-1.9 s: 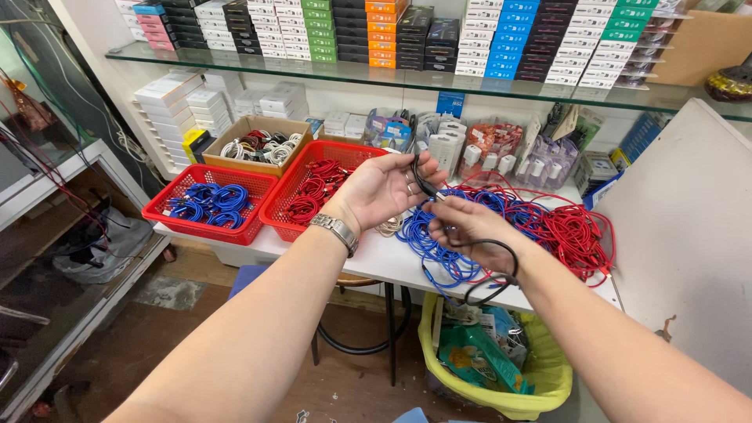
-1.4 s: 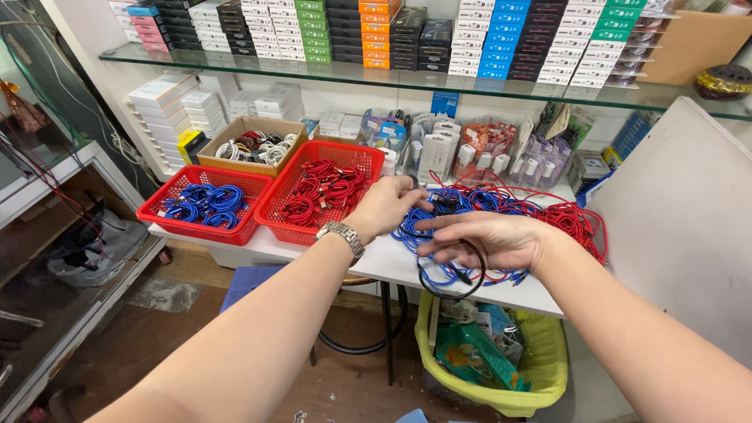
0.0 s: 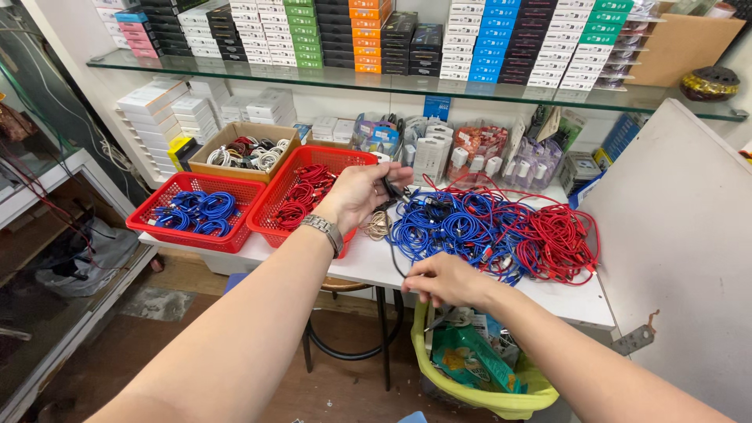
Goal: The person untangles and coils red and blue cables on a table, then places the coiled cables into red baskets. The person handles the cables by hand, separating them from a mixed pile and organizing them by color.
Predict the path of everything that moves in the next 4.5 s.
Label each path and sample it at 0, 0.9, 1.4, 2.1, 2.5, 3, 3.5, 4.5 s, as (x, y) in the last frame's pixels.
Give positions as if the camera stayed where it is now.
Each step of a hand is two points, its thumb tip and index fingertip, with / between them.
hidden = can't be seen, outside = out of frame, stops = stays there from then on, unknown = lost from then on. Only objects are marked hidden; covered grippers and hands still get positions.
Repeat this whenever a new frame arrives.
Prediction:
black cable: (390, 200) (422, 204) (413, 195) (423, 221) (444, 211) (424, 191) (391, 201) (310, 177)
left hand: (384, 164)/(399, 167) (419, 180)/(433, 194) (408, 165)/(421, 168) (443, 195)/(446, 213) (438, 207)/(442, 191) (413, 191)/(408, 163) (376, 193)/(375, 164) (299, 173)/(297, 164)
right hand: (408, 284)/(406, 292) (493, 161)/(482, 165) (424, 235)/(424, 235) (443, 210)/(447, 204) (448, 201)/(457, 202) (427, 203)/(434, 195) (407, 192)/(406, 179) (327, 176)/(321, 171)

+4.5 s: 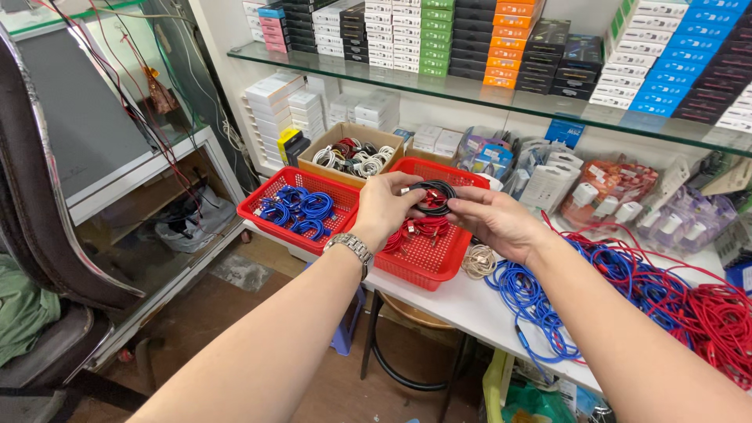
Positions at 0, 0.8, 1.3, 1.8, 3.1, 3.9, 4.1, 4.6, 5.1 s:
black cable: (432, 197) (393, 144) (370, 159) (376, 162) hidden hidden hidden hidden hidden
left hand: (423, 192)/(421, 181) (383, 140)/(381, 135) (359, 164)/(360, 159) (374, 145)/(373, 149) (593, 232)/(590, 234) (598, 254)/(594, 258) (591, 251)/(587, 253) (564, 231)/(560, 231) (558, 241)/(559, 236)
right hand: (454, 202)/(444, 192) (406, 146)/(412, 141) (375, 162)/(381, 153) (374, 155)/(381, 150) (608, 226)/(614, 227) (620, 265)/(624, 264) (613, 265)/(617, 265) (586, 257)/(591, 253) (598, 269)/(614, 260)

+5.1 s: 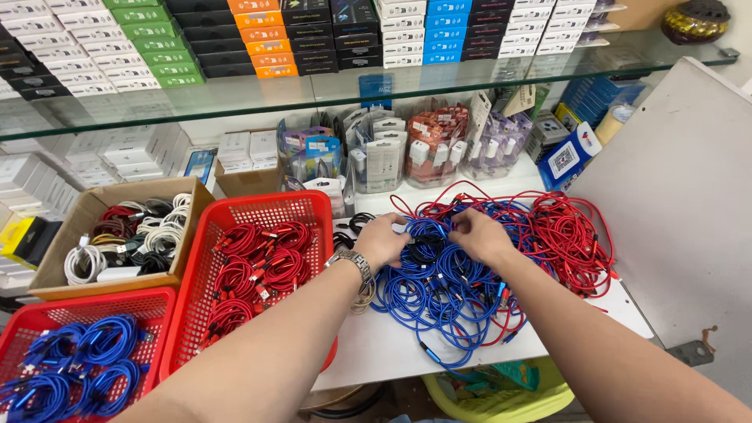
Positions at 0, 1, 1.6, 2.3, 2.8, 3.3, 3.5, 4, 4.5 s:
black cable: (423, 247) (390, 228) (383, 208) (411, 188) (409, 187) (385, 201) (389, 204) (374, 209) (368, 219)
left hand: (407, 237)/(406, 228) (385, 233)/(380, 223) (371, 196)/(372, 193) (378, 183)/(387, 183) (314, 214)/(322, 210) (342, 214)/(344, 212) (340, 218)/(335, 217) (364, 204)/(360, 200) (389, 234)/(388, 227)
right hand: (450, 238)/(458, 221) (423, 218)/(415, 197) (399, 206)/(384, 205) (442, 178)/(429, 178) (469, 172)/(458, 169) (440, 177)/(439, 178) (451, 165)/(451, 166) (399, 216)/(390, 198) (457, 285)/(473, 268)

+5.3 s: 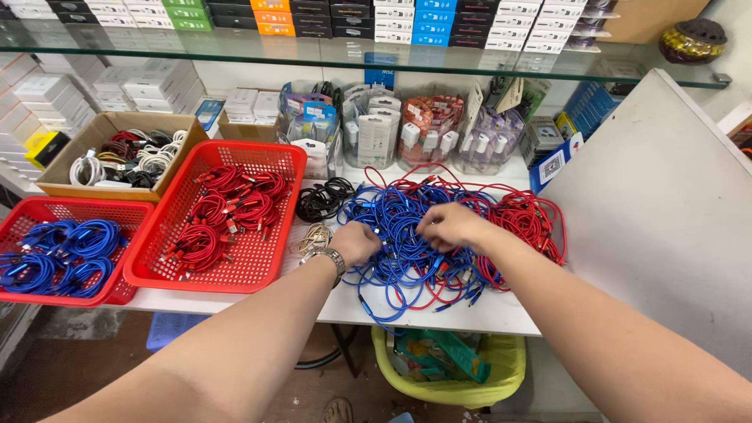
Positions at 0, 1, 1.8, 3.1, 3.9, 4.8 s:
blue cable: (388, 239) (411, 121) (415, 110) (421, 141) (441, 141) (450, 130)
left hand: (376, 246)/(375, 248) (397, 115)/(412, 139) (388, 75)/(401, 95) (342, 140)/(344, 147) (444, 91)/(458, 99) (446, 114)/(431, 126)
right hand: (422, 235)/(418, 229) (433, 191)/(426, 189) (450, 145)/(444, 154) (581, 133)/(571, 132) (489, 118)/(467, 132) (445, 152)/(453, 102)

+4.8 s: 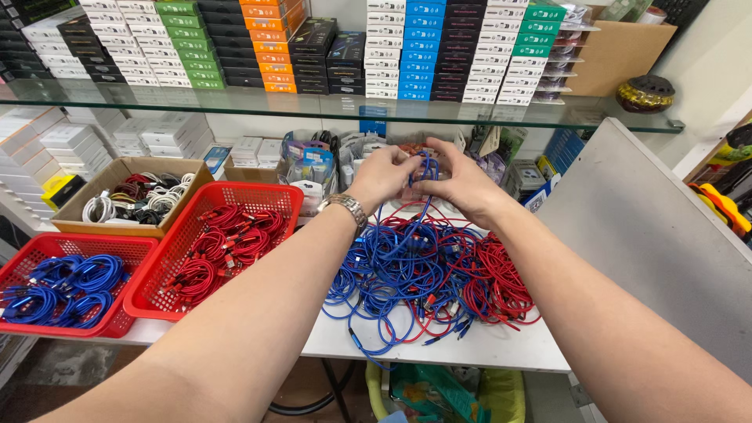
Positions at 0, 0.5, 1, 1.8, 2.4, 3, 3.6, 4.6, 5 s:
blue cable: (424, 170) (423, 197) (397, 206) (426, 225) (428, 193) (456, 206) (419, 202) (350, 205) (378, 192)
left hand: (419, 157)/(409, 167) (440, 214)/(438, 221) (368, 169)/(371, 172) (419, 203)/(421, 210) (391, 167)/(400, 174) (429, 198)/(428, 211) (399, 206)/(402, 229) (340, 208)/(351, 209) (365, 170)/(383, 184)
right hand: (418, 188)/(425, 146) (433, 168)/(435, 168) (453, 245)/(459, 242) (438, 261)/(434, 249) (473, 228)/(468, 239) (482, 208)/(470, 217) (485, 182)/(477, 188) (390, 198)/(383, 209) (425, 174)/(421, 178)

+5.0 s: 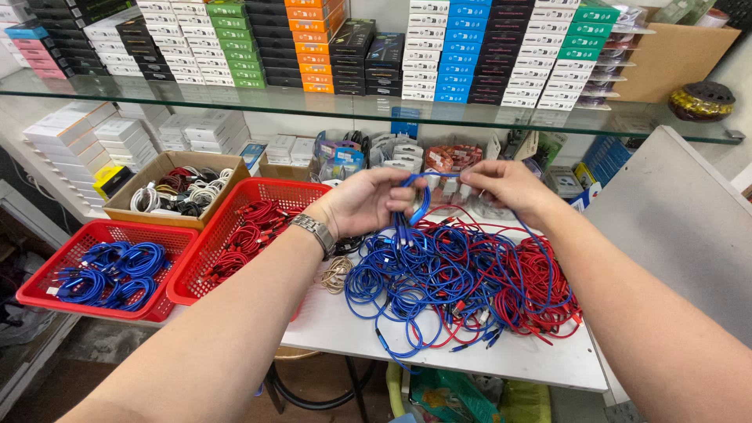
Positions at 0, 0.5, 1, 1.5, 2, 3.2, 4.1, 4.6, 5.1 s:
blue cable: (417, 194) (425, 205) (452, 202) (444, 181) (404, 200) (436, 172) (442, 217) (415, 203) (420, 200)
left hand: (408, 171)/(425, 186) (429, 186)/(433, 195) (415, 191)/(400, 187) (370, 204)/(374, 210) (340, 186)/(346, 183) (376, 168)/(381, 168) (436, 211)/(436, 227) (407, 172)/(410, 180) (425, 185)/(448, 199)
right hand: (465, 178)/(460, 182) (447, 225)/(444, 235) (526, 241)/(530, 245) (576, 174)/(559, 172) (570, 269)/(556, 260) (560, 167)/(523, 163) (488, 212)/(483, 214) (478, 204)/(455, 210) (453, 155)/(436, 172)

